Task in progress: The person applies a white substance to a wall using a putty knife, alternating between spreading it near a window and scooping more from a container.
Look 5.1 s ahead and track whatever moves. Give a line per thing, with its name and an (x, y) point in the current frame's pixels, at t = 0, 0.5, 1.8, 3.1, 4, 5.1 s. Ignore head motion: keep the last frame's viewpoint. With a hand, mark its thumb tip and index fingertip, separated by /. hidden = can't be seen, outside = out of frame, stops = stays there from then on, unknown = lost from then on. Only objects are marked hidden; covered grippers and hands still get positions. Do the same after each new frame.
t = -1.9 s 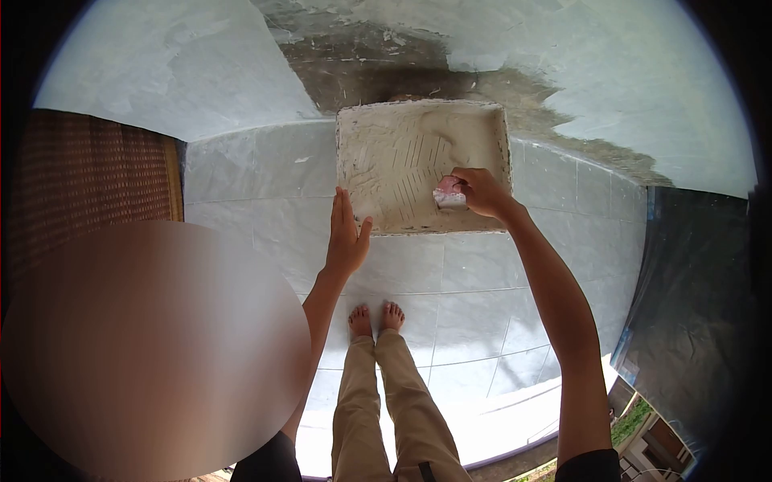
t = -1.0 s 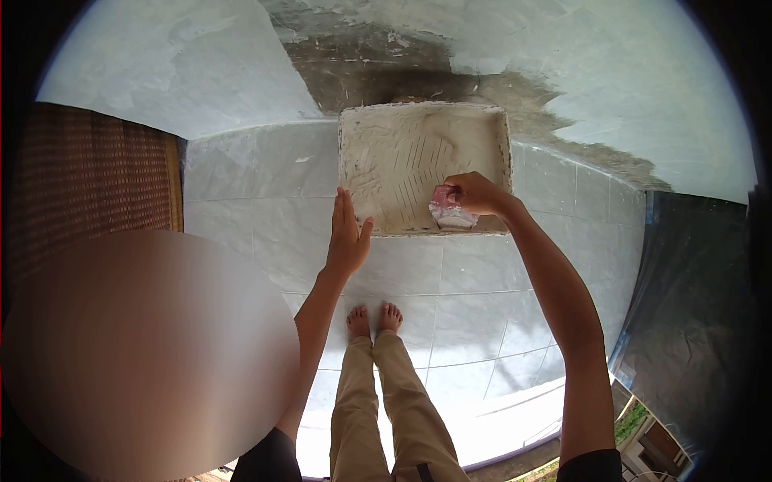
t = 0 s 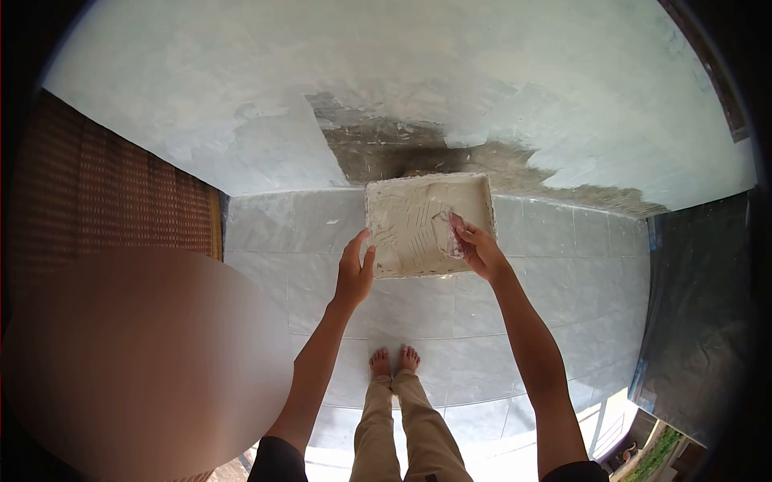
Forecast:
red plastic putty knife: (450, 235) (509, 50) hidden hidden hidden hidden
left hand: (372, 249)/(367, 231) outside unknown
right hand: (459, 227)/(448, 223) (542, 53)/(514, 30) unknown

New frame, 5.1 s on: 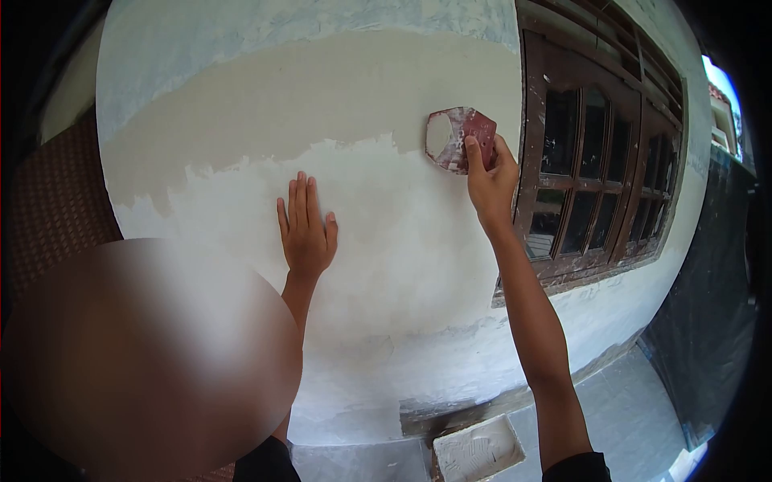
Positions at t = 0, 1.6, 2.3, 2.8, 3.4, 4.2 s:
red plastic putty knife: (460, 140) (437, 137) (479, 133) (431, 130) (466, 137) (463, 139)
right hand: (470, 138)/(471, 139) (448, 139)/(456, 134) (480, 131)/(485, 130) (441, 130)/(446, 129) (474, 133)/(480, 134) (469, 134)/(473, 133)

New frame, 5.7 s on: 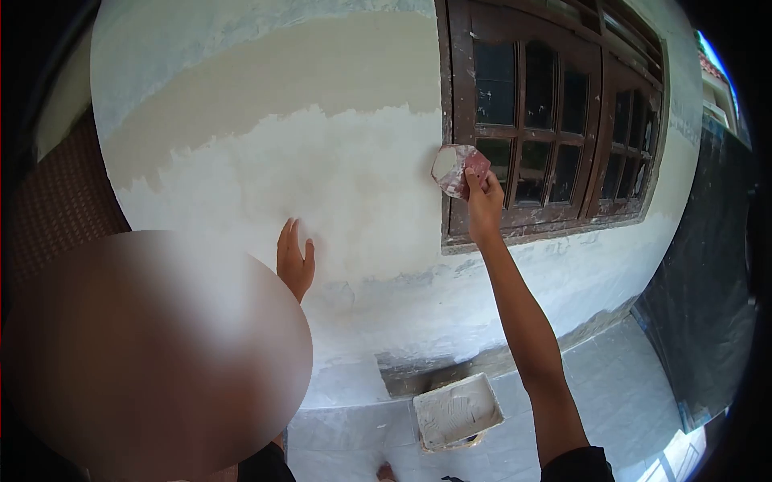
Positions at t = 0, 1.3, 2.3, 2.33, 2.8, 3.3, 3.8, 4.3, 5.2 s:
red plastic putty knife: (460, 171) (487, 411) (477, 423) (477, 423) (478, 421) (479, 420) (480, 419) (483, 413) (432, 339)
left hand: (308, 240)/(296, 218) (434, 440)/(426, 432) (433, 443)/(418, 435) (433, 443)/(418, 435) unknown
right hand: (470, 170)/(468, 170) (491, 408)/(490, 406) (483, 418)/(479, 417) (483, 418)/(478, 417) (486, 419)/(478, 417) (487, 417)/(480, 416) (484, 415)/(480, 414) (481, 408)/(480, 407) (445, 339)/(437, 330)

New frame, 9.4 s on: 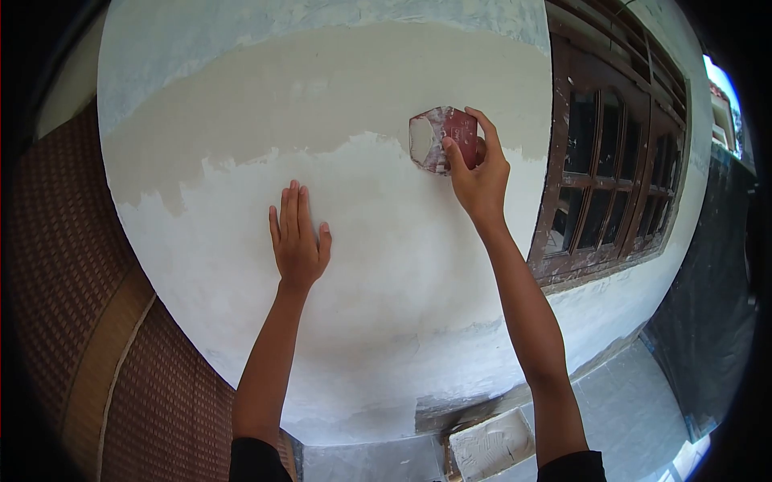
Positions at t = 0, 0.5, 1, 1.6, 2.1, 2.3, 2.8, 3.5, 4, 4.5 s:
red plastic putty knife: (443, 140) (448, 138) (454, 135) (499, 142) (503, 141) (442, 137) (436, 131) (494, 142) (508, 147) (479, 142)
right hand: (451, 141)/(472, 112) (455, 139)/(476, 111) (461, 134)/(479, 108) (505, 138)/(526, 118) (509, 139)/(529, 117) (449, 138)/(466, 108) (444, 133)/(461, 104) (495, 137)/(514, 116) (508, 144)/(528, 124) (486, 142)/(502, 119)

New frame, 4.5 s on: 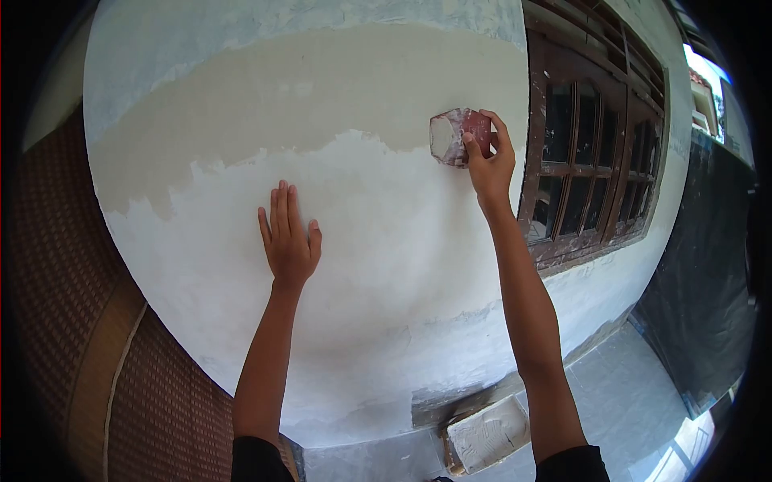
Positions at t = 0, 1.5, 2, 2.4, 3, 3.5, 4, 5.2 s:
red plastic putty knife: (460, 136) (528, 341) (552, 389) (536, 420) (509, 436) (507, 443) (509, 422) (504, 448)
right hand: (466, 136)/(481, 113) (535, 337)/(536, 332) (556, 385)/(556, 381) (539, 417)/(537, 411) (515, 432)/(508, 431) (510, 437)/(503, 436) (512, 421)/(508, 418) (508, 442)/(500, 443)

